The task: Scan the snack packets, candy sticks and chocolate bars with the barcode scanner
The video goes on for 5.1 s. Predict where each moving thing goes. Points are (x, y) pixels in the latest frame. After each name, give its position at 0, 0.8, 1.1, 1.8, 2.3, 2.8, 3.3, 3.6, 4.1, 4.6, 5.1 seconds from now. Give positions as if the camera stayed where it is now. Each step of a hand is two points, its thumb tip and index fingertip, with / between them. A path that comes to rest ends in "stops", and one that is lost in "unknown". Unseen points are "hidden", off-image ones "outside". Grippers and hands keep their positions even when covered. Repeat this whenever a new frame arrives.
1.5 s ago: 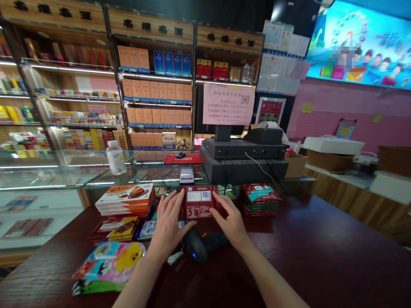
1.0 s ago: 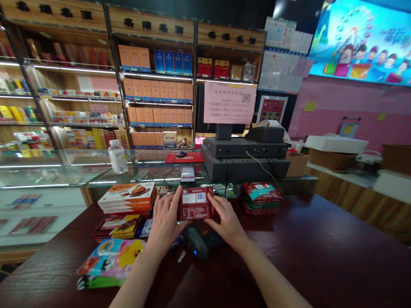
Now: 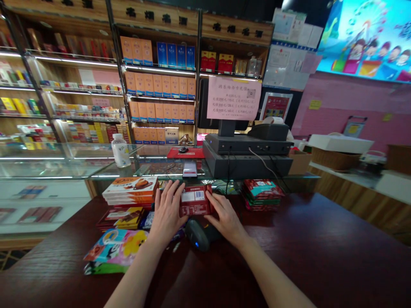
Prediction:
green and red chocolate packet: (193, 201) (188, 198) (184, 196) (179, 194) (180, 195) (181, 195) (181, 195) (181, 195) (184, 194) (194, 197) (208, 203)
black handheld barcode scanner: (203, 235) (203, 235) (203, 235) (206, 230) (219, 211) (216, 215) (216, 216) (209, 226) (204, 233) stops
left hand: (183, 210)/(185, 185) (178, 208)/(178, 185) (175, 207)/(175, 183) (169, 206)/(170, 182) (170, 207)/(173, 183) (170, 207)/(174, 183) (170, 207)/(173, 183) (171, 207)/(173, 183) (175, 205)/(175, 182) (183, 207)/(185, 183) (193, 211)/(201, 187)
right hand: (207, 213)/(208, 191) (216, 209)/(209, 197) (220, 226)/(213, 210) (216, 239)/(208, 215) (224, 222)/(219, 203) (222, 227)/(217, 211) (222, 229)/(217, 210) (219, 238)/(211, 213) (214, 247)/(206, 221) (220, 212)/(216, 200) (221, 204)/(220, 202)

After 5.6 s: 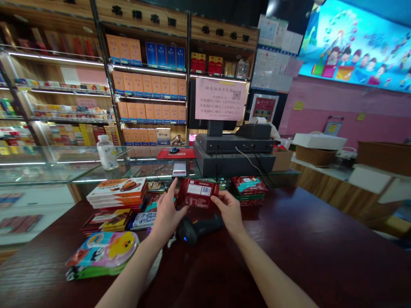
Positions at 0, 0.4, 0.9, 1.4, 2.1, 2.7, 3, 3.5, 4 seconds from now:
green and red chocolate packet: (198, 193) (203, 194) (213, 190) (235, 189) (253, 178) (252, 180) stops
left hand: (184, 204)/(177, 179) (186, 195)/(187, 193) (194, 190)/(193, 191) (212, 188)/(216, 187) (233, 183)/(238, 176) (234, 188)/(239, 177) (234, 189)/(238, 177) (227, 192)/(231, 175) (204, 193)/(210, 177)
right hand: (212, 196)/(213, 196) (216, 194)/(216, 194) (228, 188)/(226, 190) (249, 190)/(243, 185) (270, 174)/(260, 174) (266, 174)/(258, 176) (266, 175)/(258, 176) (267, 178)/(261, 176) (249, 183)/(245, 177)

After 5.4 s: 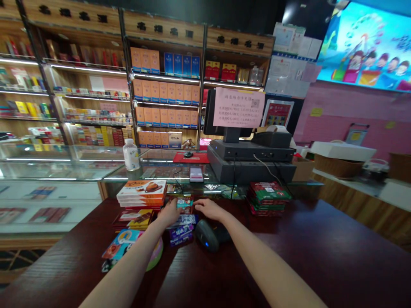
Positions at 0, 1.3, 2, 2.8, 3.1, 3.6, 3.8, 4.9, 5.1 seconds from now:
teal and red chocolate packet: (184, 204) (206, 199) (208, 196) (213, 196) (215, 196) (213, 205) (216, 205) (210, 202) (208, 203)
left hand: (180, 208)/(178, 200) (193, 203)/(195, 194) (197, 210)/(193, 192) (198, 215)/(201, 195) (197, 211)/(203, 195) (195, 209)/(200, 202) (198, 206)/(198, 203) (197, 202)/(195, 195) (195, 201)/(195, 195)
right hand: (195, 207)/(191, 206) (220, 207)/(213, 200) (227, 213)/(219, 199) (234, 209)/(227, 196) (238, 208)/(231, 197) (236, 210)/(228, 207) (232, 208)/(229, 207) (221, 212)/(221, 198) (218, 219)/(219, 196)

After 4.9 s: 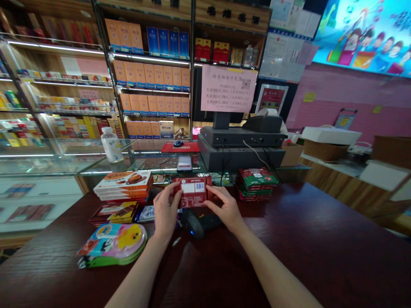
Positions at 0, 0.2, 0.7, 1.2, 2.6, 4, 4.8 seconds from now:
teal and red chocolate packet: (195, 192) (192, 192) (193, 188) (191, 190) (173, 189) stops
black handheld barcode scanner: (199, 223) (199, 223) (199, 223) (199, 223) (199, 225) (207, 203) (196, 225)
left hand: (181, 192)/(179, 185) (179, 191)/(179, 184) (187, 202)/(182, 178) (184, 201)/(178, 176) (168, 200)/(167, 177) (168, 200)/(168, 178) (172, 199)/(170, 177)
right hand: (206, 201)/(205, 186) (203, 208)/(204, 185) (205, 203)/(207, 181) (204, 204)/(205, 182) (213, 238)/(202, 209) (216, 215)/(210, 200) (206, 238)/(197, 212)

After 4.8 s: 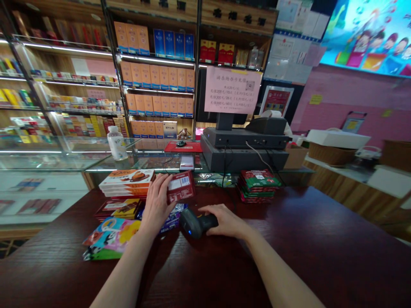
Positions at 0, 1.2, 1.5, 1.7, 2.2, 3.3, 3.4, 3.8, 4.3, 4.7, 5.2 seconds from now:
teal and red chocolate packet: (178, 187) (199, 190) (198, 190) (199, 191) (201, 193) (225, 187) (229, 188) (251, 186) (261, 174) stops
left hand: (174, 197)/(173, 176) (189, 200)/(179, 175) (189, 202)/(184, 184) (190, 203)/(186, 184) (186, 194)/(182, 183) (204, 186)/(207, 184) (210, 186)/(213, 185) (232, 184)/(234, 183) (246, 175)/(248, 173) (243, 179)/(251, 170) (244, 182)/(252, 171)
right hand: (206, 237)/(198, 211) (213, 195)/(213, 194) (212, 194)/(211, 193) (213, 194)/(212, 193) (216, 193)/(215, 193) (244, 187)/(238, 185) (252, 185)/(243, 184) (269, 182)/(262, 181) (276, 176)/(270, 170) (273, 174)/(269, 169) (272, 175)/(268, 170)

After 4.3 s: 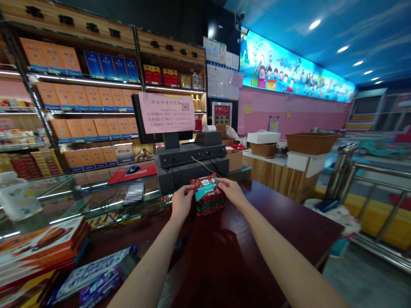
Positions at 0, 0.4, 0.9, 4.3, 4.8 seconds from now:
teal and red chocolate packet: (206, 186) (207, 184) (208, 184) (223, 180) (224, 180)
stack of red and green chocolate packets: (209, 202) (209, 202) (209, 202) (226, 192) (226, 191)
right hand: (218, 184)/(214, 179) (218, 182)/(214, 178) (218, 183)/(215, 178) (232, 202)/(232, 187) (233, 202)/(236, 188)

